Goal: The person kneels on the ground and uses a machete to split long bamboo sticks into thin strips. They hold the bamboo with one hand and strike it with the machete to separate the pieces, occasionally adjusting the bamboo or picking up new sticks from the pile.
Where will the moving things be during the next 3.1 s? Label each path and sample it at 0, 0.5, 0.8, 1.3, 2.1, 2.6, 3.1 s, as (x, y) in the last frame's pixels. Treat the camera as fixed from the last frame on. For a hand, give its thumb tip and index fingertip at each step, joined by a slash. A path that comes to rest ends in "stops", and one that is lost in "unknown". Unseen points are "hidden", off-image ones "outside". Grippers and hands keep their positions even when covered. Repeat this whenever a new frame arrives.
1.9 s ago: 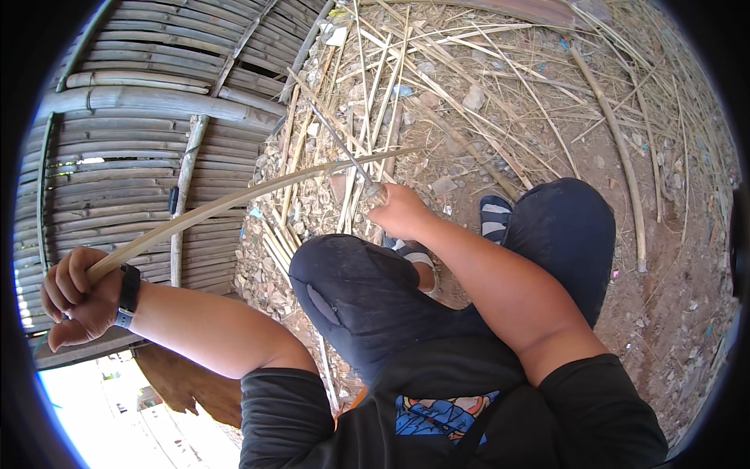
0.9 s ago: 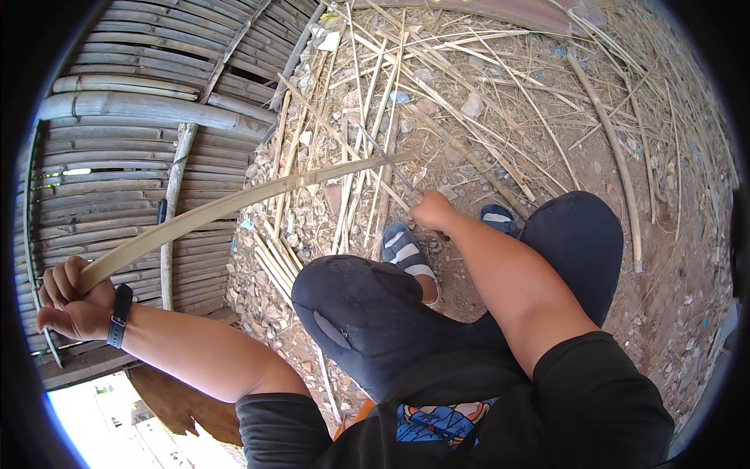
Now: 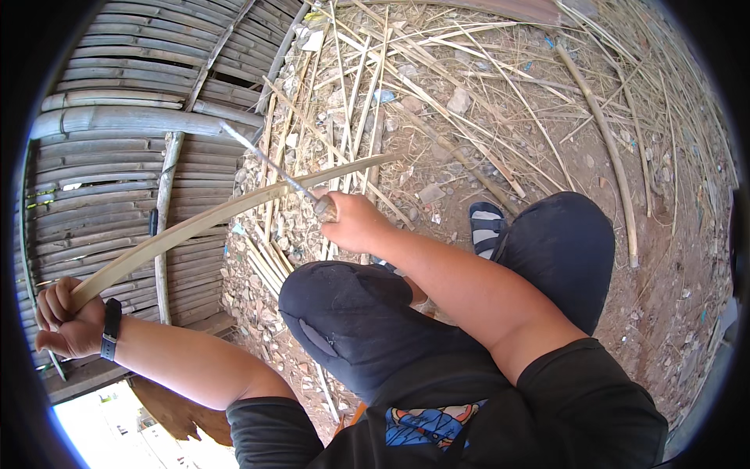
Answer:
machete: (281, 172) (341, 179) (368, 186) (271, 184) (377, 166) (344, 156) (324, 163)
long flat bamboo strip: (234, 206) (232, 204) (239, 203) (231, 205) (211, 186) (218, 178) (228, 179)
left hand: (43, 340)/(52, 329) (39, 308)/(56, 316) (36, 300)/(55, 317) (36, 300)/(56, 315) unknown
right hand: (334, 226)/(335, 209) (357, 223)/(360, 212) (377, 223)/(380, 210) (340, 226)/(339, 208) (371, 210)/(378, 201) (352, 214)/(355, 201) (355, 222)/(358, 206)

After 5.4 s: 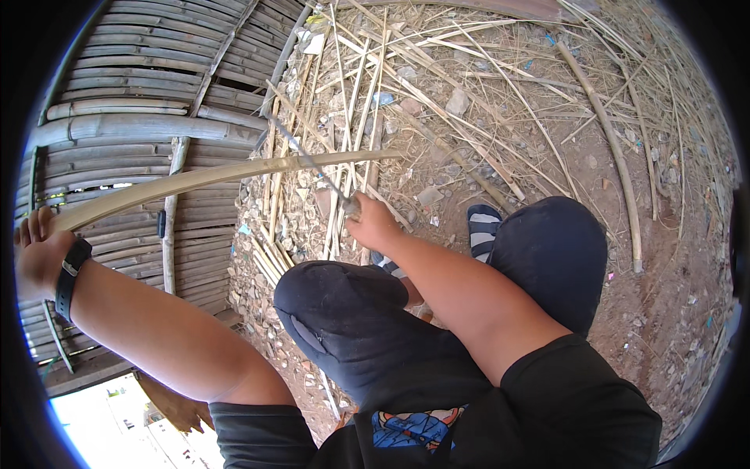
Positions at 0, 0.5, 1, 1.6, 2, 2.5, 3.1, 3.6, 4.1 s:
machete: (316, 168) (370, 164) (250, 167) (329, 175) (262, 176) (308, 166) (330, 171) (371, 182) (348, 157)
long flat bamboo strip: (229, 171) (217, 167) (223, 174) (229, 186) (233, 183) (235, 186) (239, 185) (240, 191) (219, 188)
right hand: (349, 220)/(354, 205) (372, 207)/(379, 204) (312, 219)/(313, 202) (355, 226)/(359, 210) (317, 232)/(317, 212) (343, 223)/(347, 211) (351, 224)/(353, 210) (377, 225)/(384, 220) (345, 215)/(347, 206)

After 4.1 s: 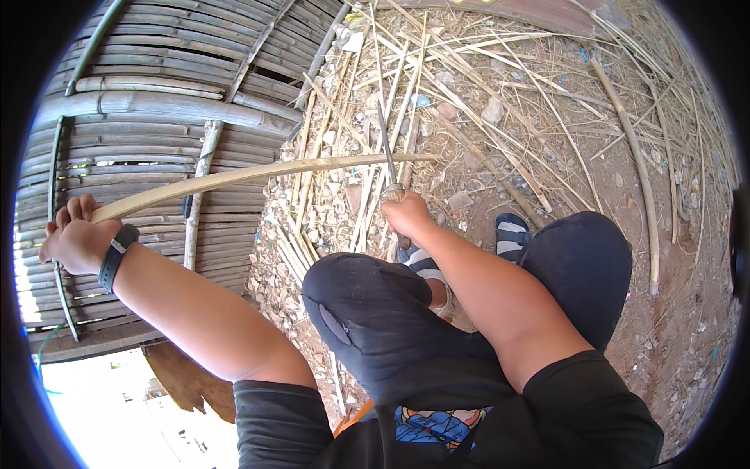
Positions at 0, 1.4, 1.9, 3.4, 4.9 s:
machete: (388, 154) (293, 163) (288, 157) (250, 166) (361, 162)
long flat bamboo strip: (258, 171) (251, 160) (253, 163) (241, 176) (274, 209)
left hand: (43, 254)/(53, 219) (34, 235)/(47, 184) (37, 244)/(51, 193) unknown
right hand: (380, 210)/(382, 202) (356, 225)/(357, 205) (343, 224)/(345, 204) (320, 235)/(323, 209) (402, 209)/(405, 204)

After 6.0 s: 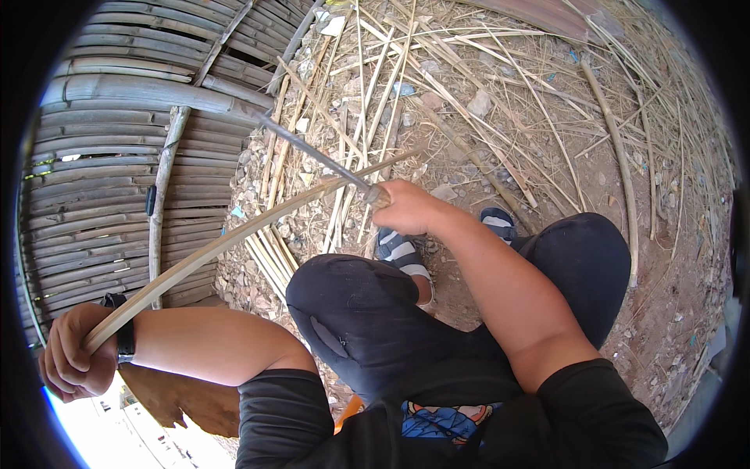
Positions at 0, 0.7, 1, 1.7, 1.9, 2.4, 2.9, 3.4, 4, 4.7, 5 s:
machete: (325, 159) (332, 171) (356, 165) (294, 169) (385, 184) (421, 124) (505, 31) (531, 28) (559, 27) (613, 60) (600, 50)
long flat bamboo strip: (258, 222) (261, 201) (258, 198) (255, 195) (258, 197) (218, 239) (182, 461) (241, 309) (294, 278) (292, 266) (293, 260)
right hand: (379, 217)/(380, 211) (375, 220)/(376, 204) (374, 219)/(377, 206) (352, 224)/(351, 207) (394, 217)/(399, 208) (404, 171)/(406, 173) (487, 85)/(500, 93) (506, 77)/(517, 88) (540, 65)/(546, 72) (596, 67)/(602, 77) (578, 66)/(583, 73)

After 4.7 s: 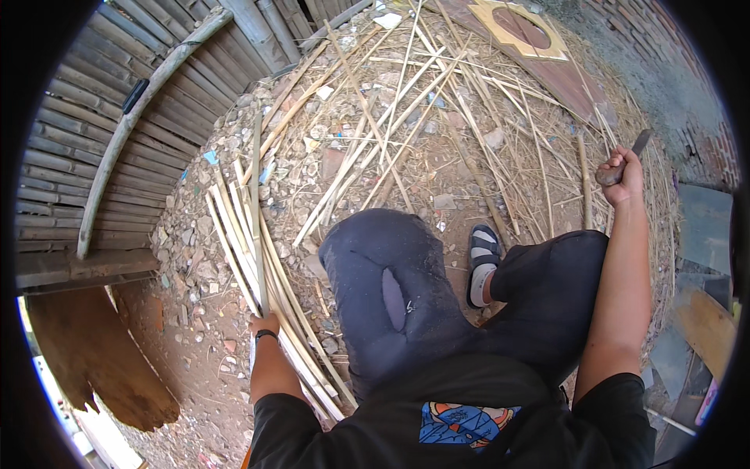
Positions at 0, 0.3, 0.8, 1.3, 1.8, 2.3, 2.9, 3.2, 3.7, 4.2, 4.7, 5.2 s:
machete: (634, 150) (631, 142) (628, 141) (622, 143) (622, 153) (662, 220) (584, 295) (579, 301) (574, 297) (570, 286) (563, 286) (587, 282)
long flat bamboo strip: (257, 234) (262, 228) (261, 241) (255, 257) (251, 257) hidden hidden hidden hidden hidden hidden hidden
round hollow bamboo pole: (587, 199) (587, 199) (587, 199) (587, 199) (587, 199) (587, 199) (587, 199) (587, 199) (609, 232) (598, 227) (596, 226) (615, 241)
left hand: (274, 312)/(253, 313) (277, 311)/(264, 314) (282, 323)/(272, 327) (298, 348)/(287, 353) (288, 333)/(265, 341) (284, 324)/(264, 328) (313, 342)/(287, 318) (313, 334)/(288, 307) (302, 331)/(279, 303) (288, 337)/(266, 308) (281, 340)/(262, 310) (272, 310)/(253, 289)
right hand: (620, 150)/(623, 157) (613, 146)/(615, 151) (611, 142)/(612, 146) (603, 142)/(605, 148) (603, 147)/(604, 154) (650, 191)/(649, 195) (565, 301)/(563, 305) (564, 309)/(563, 313) (563, 323)/(566, 325) (558, 316)/(564, 315) (553, 319)/(559, 318) (569, 317)/(570, 311)

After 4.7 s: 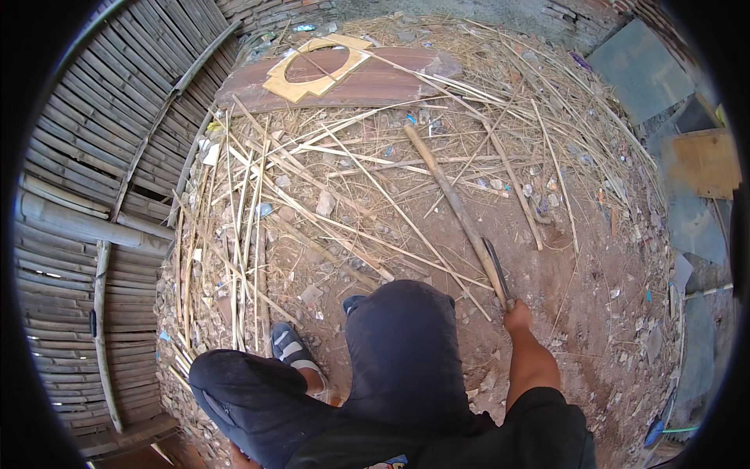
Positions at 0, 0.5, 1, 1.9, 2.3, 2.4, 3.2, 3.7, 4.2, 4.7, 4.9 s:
machete: (498, 272) (500, 266) (504, 202) (403, 160) (452, 143) (460, 142) (443, 160) (268, 105) (73, 195) (86, 182) (64, 169)
round hollow bamboo pole: (458, 208) (462, 228) (460, 217) (392, 187) (345, 159) (317, 147) (211, 191) (220, 193) (234, 186) (238, 177) (239, 175)
left hand: (258, 449)/(235, 434) (229, 433)/(216, 423) (187, 362)/(174, 338) (363, 266)/(366, 231) (260, 213)/(231, 177) (209, 194)/(182, 165) (66, 206)/(66, 190) (109, 201)/(88, 183) (137, 206)/(97, 191) (196, 219)/(175, 199) (197, 218)/(177, 199)
right hand: (508, 312)/(516, 305) (497, 319)/(501, 308) (490, 269)/(492, 262) (391, 209)/(391, 223) (452, 217)/(463, 215) (465, 224)/(477, 220) (467, 241)/(483, 233) (335, 229)/(360, 190) (110, 262)/(143, 205) (126, 253)/(165, 203) (105, 252)/(145, 187)

